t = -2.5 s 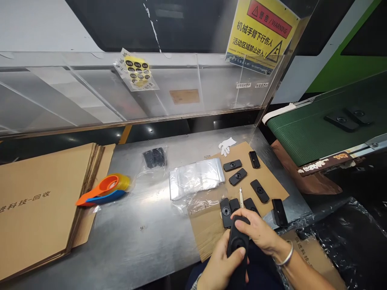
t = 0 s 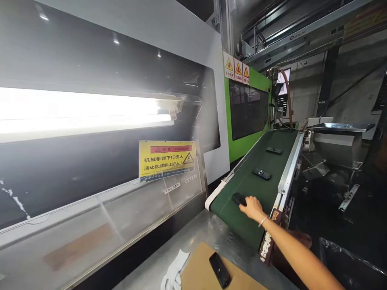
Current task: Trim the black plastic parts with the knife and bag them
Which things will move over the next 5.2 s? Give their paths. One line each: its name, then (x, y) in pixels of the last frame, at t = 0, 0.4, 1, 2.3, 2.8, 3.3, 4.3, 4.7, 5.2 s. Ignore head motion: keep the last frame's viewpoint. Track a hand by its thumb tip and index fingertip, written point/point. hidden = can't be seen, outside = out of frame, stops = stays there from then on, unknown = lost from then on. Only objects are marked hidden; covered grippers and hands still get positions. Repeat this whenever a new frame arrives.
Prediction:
black plastic part with round hole: (240, 200) outside hidden hidden hidden hidden hidden hidden hidden
right hand: (241, 203)/(241, 201) outside outside unknown

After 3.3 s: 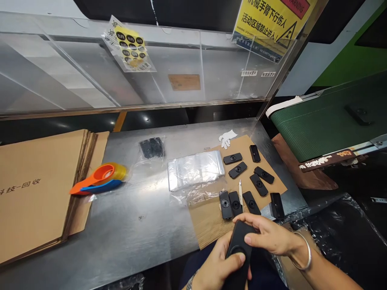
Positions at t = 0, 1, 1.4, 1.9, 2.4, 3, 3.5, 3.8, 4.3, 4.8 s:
black plastic part with round hole: (238, 251) (240, 241) (242, 243) (235, 228) (237, 215) (239, 209) (278, 170) (274, 171) stops
glossy dark plastic part: (225, 205) (225, 205) (225, 205) (225, 205) (225, 205) (225, 205) (225, 205) (226, 199) (226, 193) (230, 178)
left hand: (247, 253)/(247, 242) (250, 247)/(245, 231) (251, 247)/(245, 226) (223, 217)/(235, 218) (225, 223)/(219, 205) (218, 202)/(220, 201) (225, 206)/(220, 202) (230, 203)/(220, 197) (229, 198)/(223, 194) (232, 183)/(226, 176)
right hand: (242, 237)/(234, 226) (235, 218)/(232, 225) (238, 213)/(232, 222) (253, 202)/(243, 198) (254, 206)/(249, 195) (255, 203)/(252, 199) (286, 170)/(284, 170) (281, 170)/(282, 170) (270, 165)/(272, 163) (258, 150)/(256, 150)

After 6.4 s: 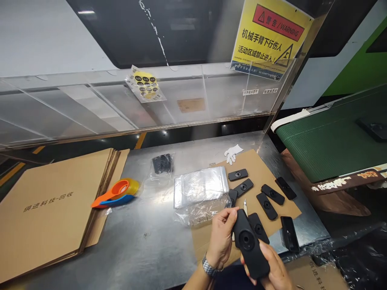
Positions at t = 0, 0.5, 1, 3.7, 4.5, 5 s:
black plastic part with round hole: (249, 244) (249, 245) (248, 248) (257, 175) stops
black plastic part with round hole: (373, 128) (373, 128) (373, 128) (246, 195) (234, 252) (236, 267)
left hand: (238, 212)/(240, 210) (237, 219)/(237, 217) (234, 215)/(239, 221) (251, 194)/(248, 190) (238, 263)/(240, 244) (239, 281)/(243, 256)
right hand: (259, 240)/(245, 251) (257, 244)/(246, 257) (257, 246)/(245, 261) (255, 205)/(256, 186) (235, 231)/(229, 225) (244, 242)/(234, 234)

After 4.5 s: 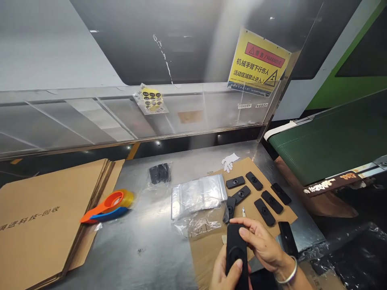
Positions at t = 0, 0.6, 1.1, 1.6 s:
black plastic part with round hole: (236, 254) (232, 273) (233, 280) (233, 280)
left hand: (242, 260)/(242, 246) (244, 276)/(246, 256) (244, 286)/(246, 274) (246, 286)/(245, 276)
right hand: (238, 228)/(231, 225) (246, 237)/(236, 233) (241, 247)/(240, 247) (240, 267)/(239, 253)

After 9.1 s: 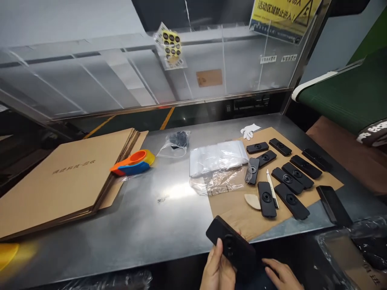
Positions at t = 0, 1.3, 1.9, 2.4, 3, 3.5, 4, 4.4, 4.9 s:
black plastic part with round hole: (231, 245) (261, 282) (241, 242) (236, 245) (240, 261) (241, 273) (242, 263) (239, 268) (205, 242)
slim utility knife: (272, 189) (272, 189) (272, 189) (274, 205) (278, 236) (276, 273) (269, 255) (255, 228) (239, 271)
left hand: (221, 237)/(229, 231) outside/(268, 272) (243, 247)/(240, 231) (236, 252)/(234, 228) (250, 278)/(238, 235) (251, 281)/(240, 245) (252, 274)/(238, 239) (227, 240)/(252, 260) (193, 234)/(212, 232)
right hand: (266, 267)/(262, 262) (268, 287)/(253, 261) (266, 230)/(258, 227) unknown

